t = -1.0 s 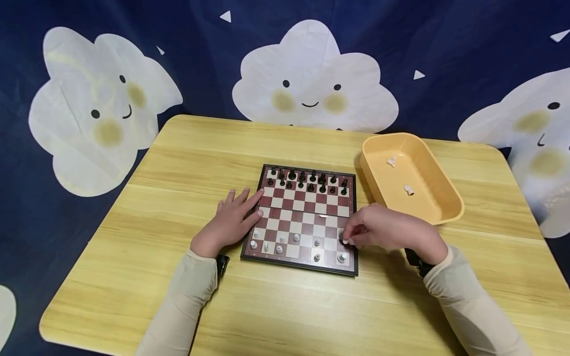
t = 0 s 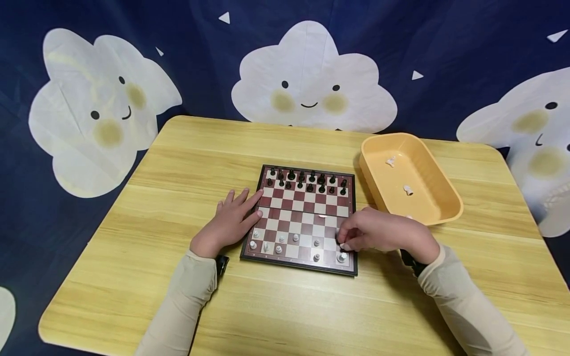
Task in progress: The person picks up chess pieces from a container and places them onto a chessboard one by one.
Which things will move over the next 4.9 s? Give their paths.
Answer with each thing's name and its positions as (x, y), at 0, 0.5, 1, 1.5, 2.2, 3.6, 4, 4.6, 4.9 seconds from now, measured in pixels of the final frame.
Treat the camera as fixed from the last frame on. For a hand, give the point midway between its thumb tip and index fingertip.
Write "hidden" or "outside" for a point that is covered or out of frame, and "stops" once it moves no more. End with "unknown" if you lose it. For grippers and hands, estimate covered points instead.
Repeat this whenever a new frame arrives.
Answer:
white pawn: (392, 160) (392, 160) (392, 160) (392, 160) hidden (331, 243) stops
right hand: (343, 250) (343, 251) (372, 207) (399, 159) (404, 145) (329, 245) (328, 246) (381, 171) (393, 162)

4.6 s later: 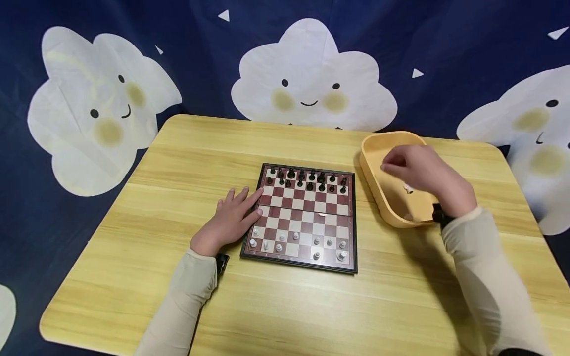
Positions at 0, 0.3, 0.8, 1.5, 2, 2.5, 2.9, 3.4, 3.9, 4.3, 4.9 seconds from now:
white pawn: (390, 162) (390, 162) (379, 169) (361, 180) (317, 222) (306, 230) (304, 236) stops
right hand: (381, 170) (393, 160) unknown

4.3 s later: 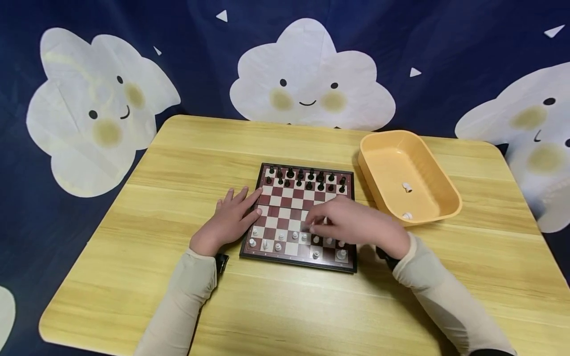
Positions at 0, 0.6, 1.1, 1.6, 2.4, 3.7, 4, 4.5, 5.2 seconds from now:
white pawn: hidden hidden hidden hidden hidden hidden hidden (381, 177) (286, 212)
right hand: (309, 229) (383, 180) (385, 200) (385, 199) unknown

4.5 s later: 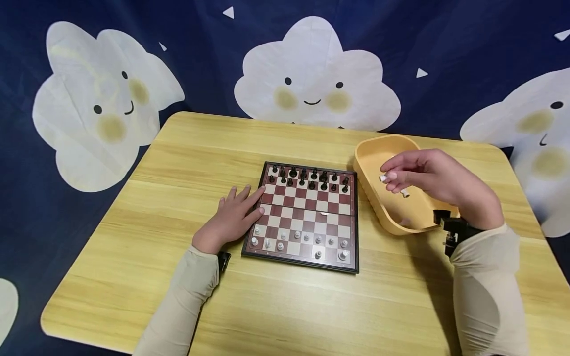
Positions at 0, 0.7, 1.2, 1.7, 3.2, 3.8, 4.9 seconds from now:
white pawn: (385, 178) (289, 212) (274, 226) (268, 229) stops
right hand: (387, 177) (287, 211) (270, 227) (266, 229) (394, 186) (387, 205) (386, 181)

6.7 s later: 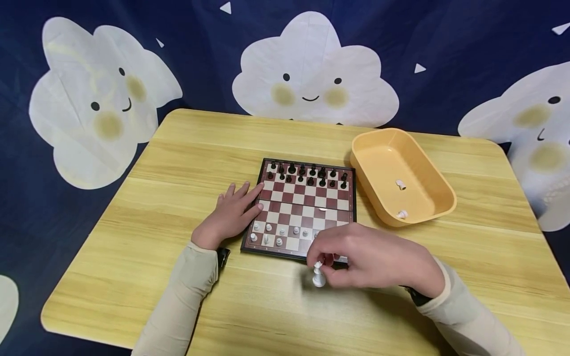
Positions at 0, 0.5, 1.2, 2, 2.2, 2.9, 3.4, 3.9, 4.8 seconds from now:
tall white chess piece: (319, 276) (312, 247) (310, 232) (309, 231) (307, 233) (296, 243) stops
right hand: (315, 271) (314, 246) (316, 234) (310, 230) (309, 232) (297, 243) (293, 245) (292, 245) (387, 191)

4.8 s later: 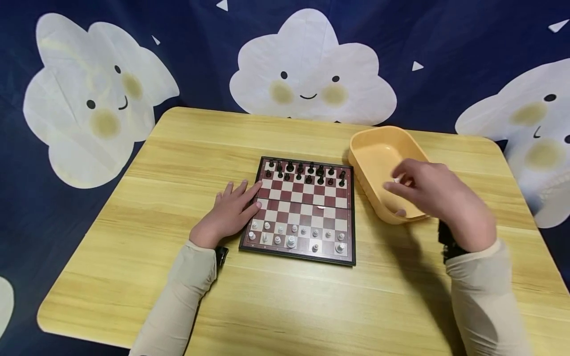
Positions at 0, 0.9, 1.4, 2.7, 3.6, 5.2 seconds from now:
tall white chess piece: (401, 213) (389, 203) hidden (369, 177) (338, 207) (304, 240)
right hand: (386, 189) (391, 206) (384, 203) (375, 172) (341, 204) (303, 240)

